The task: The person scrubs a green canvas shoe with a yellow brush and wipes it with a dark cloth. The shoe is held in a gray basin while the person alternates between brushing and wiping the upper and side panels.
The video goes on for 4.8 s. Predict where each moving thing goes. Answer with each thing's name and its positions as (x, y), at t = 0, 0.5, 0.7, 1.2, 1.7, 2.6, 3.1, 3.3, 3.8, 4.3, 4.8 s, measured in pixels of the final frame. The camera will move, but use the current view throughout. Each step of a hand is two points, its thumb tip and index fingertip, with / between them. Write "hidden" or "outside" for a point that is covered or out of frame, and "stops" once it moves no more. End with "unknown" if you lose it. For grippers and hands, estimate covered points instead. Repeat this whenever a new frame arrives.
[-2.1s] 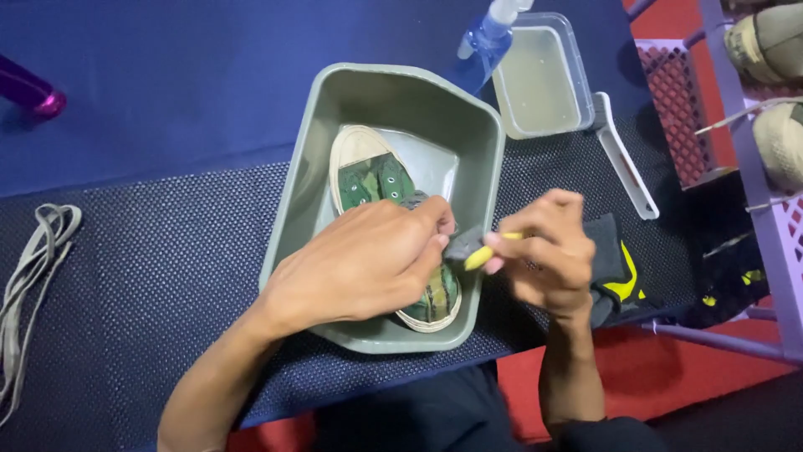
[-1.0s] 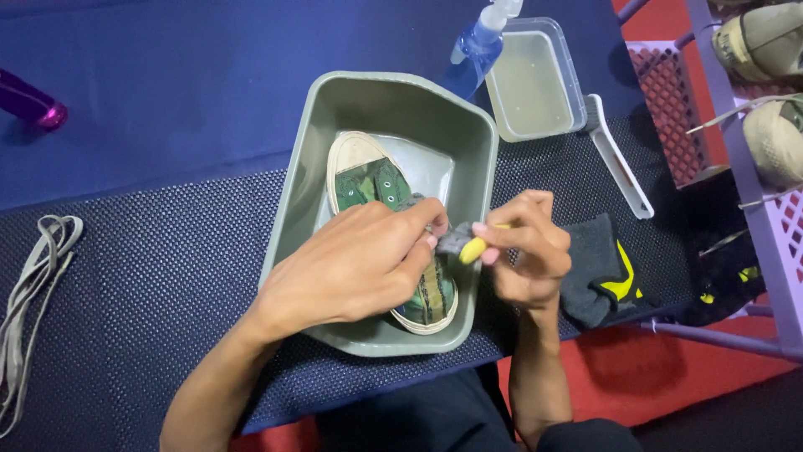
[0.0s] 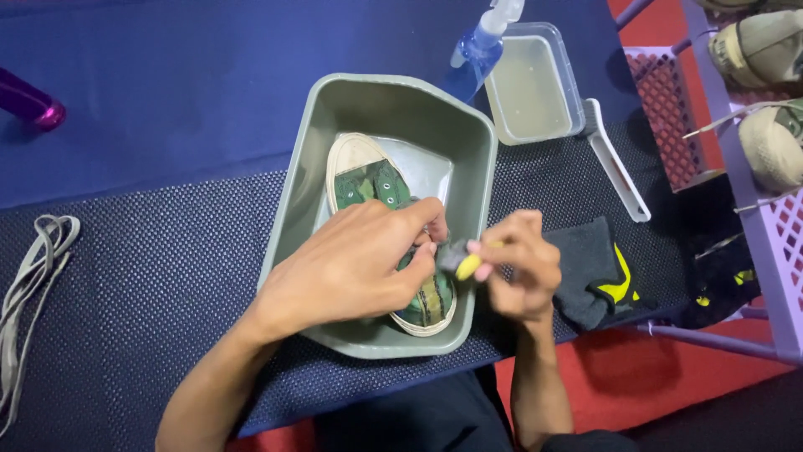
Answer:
green canvas shoe: (389, 213) (385, 215) (387, 216) (389, 214) (395, 215) (396, 221) (392, 228) stops
yellow brush: (483, 255) (476, 275) (478, 277) (480, 278) (486, 274) (495, 271) (488, 281) (489, 281) (501, 268) (468, 294) (495, 290)
left hand: (424, 251)/(432, 248) (442, 259)/(413, 259) (438, 258)/(420, 257) (438, 259)/(423, 256) (436, 256)/(433, 260) (440, 263)/(431, 264) (420, 254)/(414, 271) (417, 249)/(394, 281) (429, 237)/(378, 265) (439, 236)/(390, 268) (442, 243)/(410, 244)
right hand: (477, 255)/(473, 251) (463, 283)/(460, 279) (470, 281)/(462, 280) (472, 280)/(464, 279) (472, 295)/(470, 275) (470, 289)/(473, 284) (464, 297)/(447, 288) (458, 296)/(442, 292) (461, 271)/(442, 263) (420, 304)/(402, 298) (447, 302)/(434, 291)

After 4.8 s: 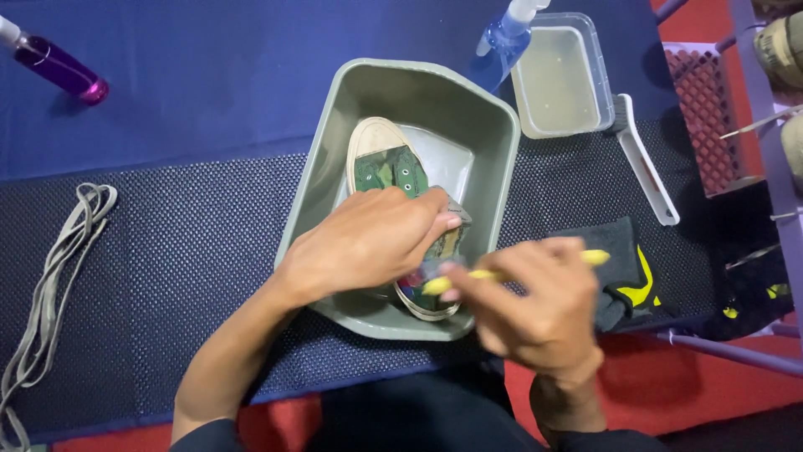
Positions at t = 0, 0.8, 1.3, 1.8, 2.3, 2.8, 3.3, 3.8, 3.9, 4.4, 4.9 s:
green canvas shoe: (403, 206) (396, 204) (393, 206) (389, 207) (386, 208) (387, 212) (388, 211) (383, 211) (383, 210) (390, 202) (408, 197)
yellow brush: (504, 272) (499, 267) (490, 282) (496, 292) (532, 284) (518, 308) (497, 327) (483, 325) (508, 301) (504, 301) (511, 297)
left hand: (454, 225)/(423, 225) (482, 226)/(445, 228) (487, 232)/(452, 229) (490, 235)/(451, 229) (485, 230)/(449, 230) (493, 223)/(446, 223) (495, 229)/(458, 223) (491, 232)/(445, 228) (490, 229)/(443, 230) (485, 244)/(442, 237) (483, 243)/(455, 234)
right hand: (455, 282)/(442, 270) (440, 285)/(426, 278) (430, 302)/(432, 297) (444, 308)/(425, 294) (464, 277)/(437, 273) (456, 308)/(426, 297) (430, 329)/(413, 309) (438, 337)/(411, 326) (474, 314)/(445, 300) (491, 310)/(466, 304) (482, 308)/(476, 300)

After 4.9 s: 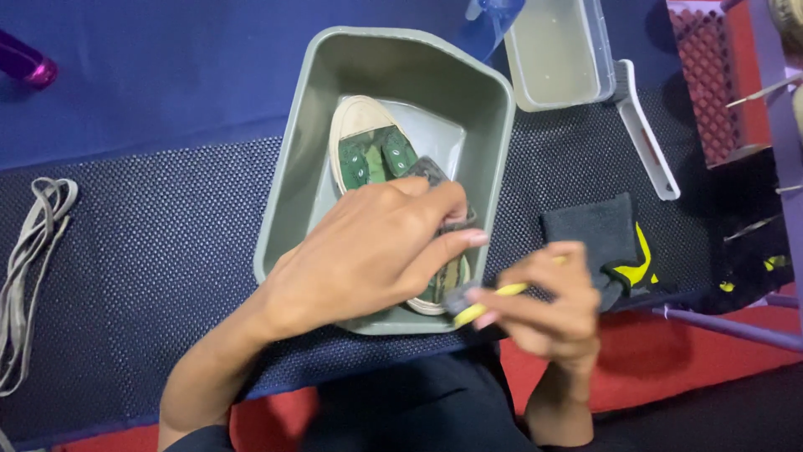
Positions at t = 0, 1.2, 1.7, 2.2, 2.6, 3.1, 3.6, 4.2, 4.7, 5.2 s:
green canvas shoe: (394, 188) (413, 200) (412, 203) (405, 199) (401, 199) (402, 196) (402, 198) (400, 197) stops
yellow brush: (508, 291) (518, 267) (522, 260) (510, 277) (520, 268) (514, 289) (506, 286) (497, 285) (498, 275) (513, 254)
left hand: (477, 239)/(447, 227) (460, 255)/(425, 251) (452, 263)/(423, 255) (453, 257)/(418, 250) (452, 260)/(417, 250) (458, 256)/(424, 249) (457, 260)/(423, 255) (464, 246)/(426, 249) (463, 233)/(428, 244) (461, 225)/(430, 239)
right hand: (478, 303)/(470, 296) (490, 278)/(493, 260) (501, 271)/(500, 256) (478, 303)/(475, 284) (493, 283)/(492, 267) (474, 314)/(471, 299) (467, 315)/(460, 294) (446, 313)/(439, 293) (448, 303)/(445, 277) (478, 271)/(483, 247)

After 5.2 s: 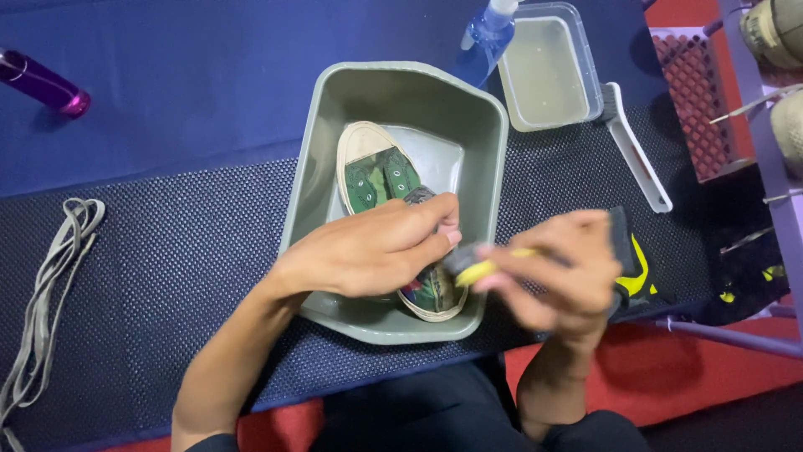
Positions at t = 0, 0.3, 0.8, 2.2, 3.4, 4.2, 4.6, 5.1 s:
yellow brush: (508, 259) (508, 255) (496, 263) (508, 262) (508, 282) (508, 287) (581, 233) (517, 197)
dark cloth with yellow marking: (625, 261) (625, 261) (625, 261) (625, 261) (625, 261) (625, 261) (625, 261) (609, 251)
left hand: (459, 233)/(430, 247) (458, 232)/(436, 243) (467, 213)/(427, 251) (475, 222)/(437, 250) (475, 230)/(437, 254) (474, 243)/(439, 257) (427, 299)/(423, 250) (383, 262)/(430, 253)
right hand: (476, 276)/(480, 253) (476, 273)/(482, 245) (448, 287)/(445, 258) (473, 276)/(482, 253) (467, 309)/(471, 284) (465, 322)/(464, 301) (572, 233)/(573, 227) (529, 289)/(551, 237)

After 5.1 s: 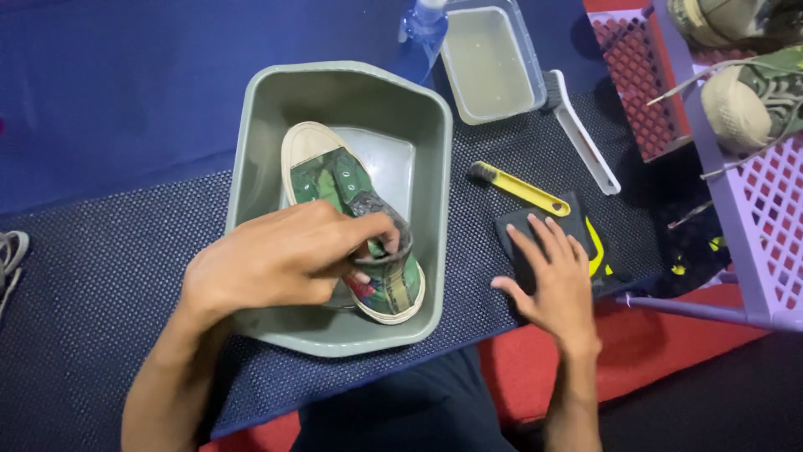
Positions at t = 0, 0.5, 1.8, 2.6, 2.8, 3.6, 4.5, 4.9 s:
green canvas shoe: (355, 216) (352, 226) (351, 222) (341, 227) (338, 217) stops
dark cloth with yellow marking: (552, 245) (433, 277) (432, 315) (400, 293) (362, 280) (357, 309) (366, 320) (365, 300)
left hand: (329, 274)/(377, 260) (404, 272)/(388, 263) (389, 257)/(358, 282) (375, 274)/(387, 254) (370, 237)/(399, 241) (390, 257)/(393, 261) (395, 250)/(391, 250) (386, 248)/(382, 256)
right hand: (492, 282)/(510, 228) (521, 247)/(519, 230) (460, 340)/(422, 325) (461, 295)/(435, 285) (390, 292)/(366, 271) (386, 339)/(367, 319) (394, 354)/(373, 337) (414, 327)/(393, 317)

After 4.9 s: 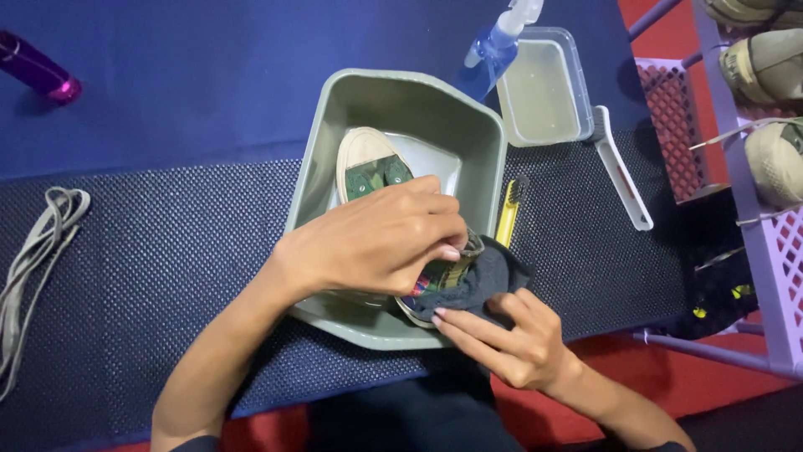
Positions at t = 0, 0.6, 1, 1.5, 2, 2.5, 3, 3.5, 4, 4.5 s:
green canvas shoe: (401, 216) (414, 230) (420, 233) (426, 234) (418, 233) (424, 234) (406, 239) (410, 238) (403, 226) (406, 237)
dark cloth with yellow marking: (479, 281) (516, 303) (538, 278) (527, 257) (510, 256) (543, 178) (498, 230) (504, 227) (481, 214) (538, 265)
left hand: (447, 248)/(441, 256) (464, 225)/(458, 231) (458, 226)/(453, 229) (462, 226)/(451, 233) (454, 224)/(447, 240) (450, 235)/(460, 234) (465, 219)/(435, 211) (422, 234)/(431, 207) (435, 279)/(423, 264) (452, 282)/(459, 245)
right hand: (462, 328)/(441, 316) (537, 354)/(494, 349) (539, 299)/(516, 295) (556, 259)/(524, 268) (499, 320)/(463, 299) (573, 169)/(526, 165) (481, 302)/(448, 215) (475, 253)/(492, 167) (515, 266)/(474, 237) (580, 247)/(585, 226)

